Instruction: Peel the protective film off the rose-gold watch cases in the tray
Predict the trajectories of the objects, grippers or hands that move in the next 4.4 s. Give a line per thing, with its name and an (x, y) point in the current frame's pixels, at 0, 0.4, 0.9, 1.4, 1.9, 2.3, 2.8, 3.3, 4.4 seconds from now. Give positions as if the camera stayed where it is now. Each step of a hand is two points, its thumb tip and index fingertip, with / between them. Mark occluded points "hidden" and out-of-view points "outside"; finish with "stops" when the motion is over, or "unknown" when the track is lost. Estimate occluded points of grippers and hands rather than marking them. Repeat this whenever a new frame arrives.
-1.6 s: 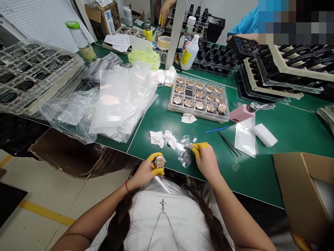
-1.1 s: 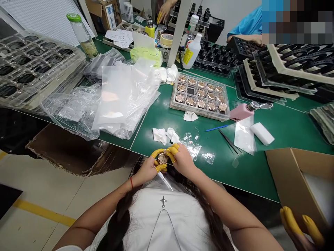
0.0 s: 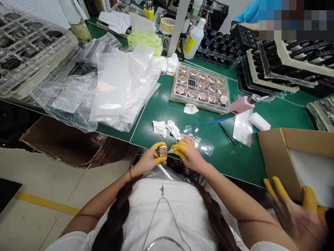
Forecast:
rose-gold watch case: (163, 151) (170, 139) (203, 79) (197, 81) (192, 83) stops
rose-gold watch case: (182, 79) (182, 79) (182, 79) (182, 79) (174, 112) (168, 148) (160, 139) (166, 135) (172, 136)
crumpled white wipe: (173, 129) (173, 129) (173, 129) (173, 129) (173, 129) (173, 129) (172, 131) (168, 135) (181, 127)
small white and yellow pad: (172, 150) (193, 147) (196, 142) (196, 142) (196, 142) (196, 142) (196, 142) (196, 142) hidden
left hand: (168, 160)/(165, 146) (176, 146)/(178, 131) unknown
right hand: (179, 151)/(172, 149) (191, 143)/(188, 134) (202, 71)/(200, 72) (177, 78)/(182, 78) (176, 103)/(179, 101) (173, 139)/(175, 133) (171, 131)/(167, 131) (174, 133)/(168, 134) (182, 133)/(182, 137)

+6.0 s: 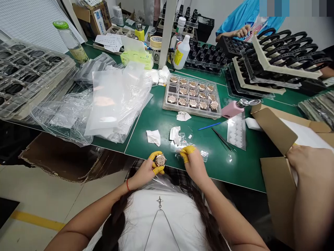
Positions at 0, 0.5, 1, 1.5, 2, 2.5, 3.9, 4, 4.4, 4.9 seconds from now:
rose-gold watch case: (160, 160) (161, 160) (161, 159) (166, 143) (176, 86) (173, 88) stops
rose-gold watch case: (210, 88) (210, 88) (210, 88) (210, 88) (210, 88) (210, 88) (213, 87) (212, 88) (194, 105) (161, 134)
left hand: (165, 166)/(162, 154) (164, 167)/(163, 154) (163, 169)/(163, 156) (172, 149)/(170, 133) (167, 141)/(167, 135) (168, 140)/(168, 136) unknown
right hand: (181, 153)/(179, 153) (167, 154)/(162, 155) (170, 163)/(164, 160) (173, 137)/(172, 128) (175, 79)/(176, 76) (215, 99)/(216, 99) (213, 80)/(216, 79) (213, 81)/(216, 79) (219, 80)/(222, 78) (167, 130)/(170, 129)

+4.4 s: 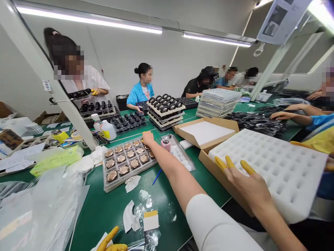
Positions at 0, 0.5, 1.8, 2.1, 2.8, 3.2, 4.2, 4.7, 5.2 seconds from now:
rose-gold watch case: (137, 164) (114, 237) outside outside outside outside outside outside outside
crumpled white wipe: (101, 243) (101, 243) outside (102, 250) outside stops
right hand: (141, 138)/(143, 135) (109, 234)/(113, 227) outside outside outside outside outside (150, 229)/(151, 217) outside

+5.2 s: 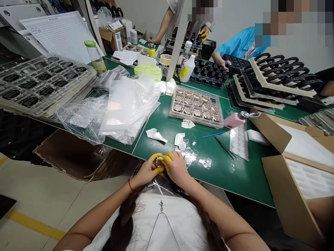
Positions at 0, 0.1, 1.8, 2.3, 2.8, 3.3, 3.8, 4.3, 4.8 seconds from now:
rose-gold watch case: (159, 162) (160, 162) (224, 95) (212, 97) stops
rose-gold watch case: (206, 98) (206, 98) (206, 98) (206, 98) (211, 96) (171, 145) (167, 146) (166, 147) (164, 142)
crumpled white wipe: (180, 141) (180, 141) (180, 141) (180, 141) (180, 141) (180, 141) (180, 139) (169, 149) (173, 134)
right hand: (165, 160)/(161, 160) (167, 157)/(162, 156) (229, 94)/(228, 92) (208, 96)/(209, 95) (208, 96)/(210, 92) (172, 142)/(179, 144) (179, 137)/(177, 138) (169, 149)/(165, 150) (174, 145)/(173, 147)

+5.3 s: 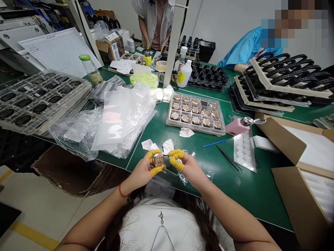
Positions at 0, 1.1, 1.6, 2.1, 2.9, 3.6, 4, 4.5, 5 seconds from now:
rose-gold watch case: (159, 160) (159, 171) (158, 177) (157, 176) (169, 163) (206, 100) (206, 101) stops
rose-gold watch case: (195, 101) (195, 101) (195, 101) (195, 101) (195, 101) (195, 101) (196, 99) (164, 151) (155, 163)
left hand: (164, 167)/(161, 153) (164, 178)/(162, 164) (164, 184)/(160, 170) (163, 184)/(160, 170) (174, 174)/(175, 156) (167, 158)/(168, 151) (168, 157)/(169, 152) (170, 164)/(167, 155) (161, 172)/(158, 156)
right hand: (170, 160)/(171, 164) (188, 166)/(189, 160) (163, 180)/(161, 180) (167, 180)/(164, 182) (173, 161)/(169, 153) (204, 97)/(203, 97) (195, 99)/(195, 98) (159, 153)/(164, 153) (167, 149)/(167, 152)

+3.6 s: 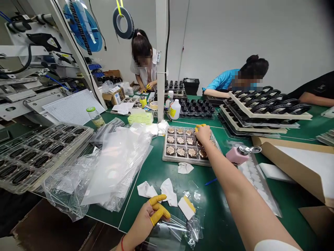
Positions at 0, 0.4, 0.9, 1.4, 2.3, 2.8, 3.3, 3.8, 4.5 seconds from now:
rose-gold watch case: (189, 132) (189, 132) (161, 199) (151, 218) (151, 210) (148, 215) (149, 214) (155, 222) (156, 224)
crumpled white wipe: (169, 191) (169, 191) (167, 189) (166, 188) (163, 199) stops
left hand: (164, 210)/(166, 198) (165, 209)/(167, 198) (167, 220)/(164, 203) (158, 235)/(154, 207) (158, 222)/(153, 200) (153, 228)/(148, 204) (154, 228)/(152, 203) (161, 237)/(159, 210) (161, 242)/(158, 213)
right hand: (196, 129)/(195, 128) (187, 132)/(188, 131) (154, 204)/(160, 204) (164, 195)/(166, 198) (164, 203)/(161, 200) (164, 224)/(161, 210) (169, 225)/(169, 230) (155, 224)/(159, 227) (162, 222)/(162, 222)

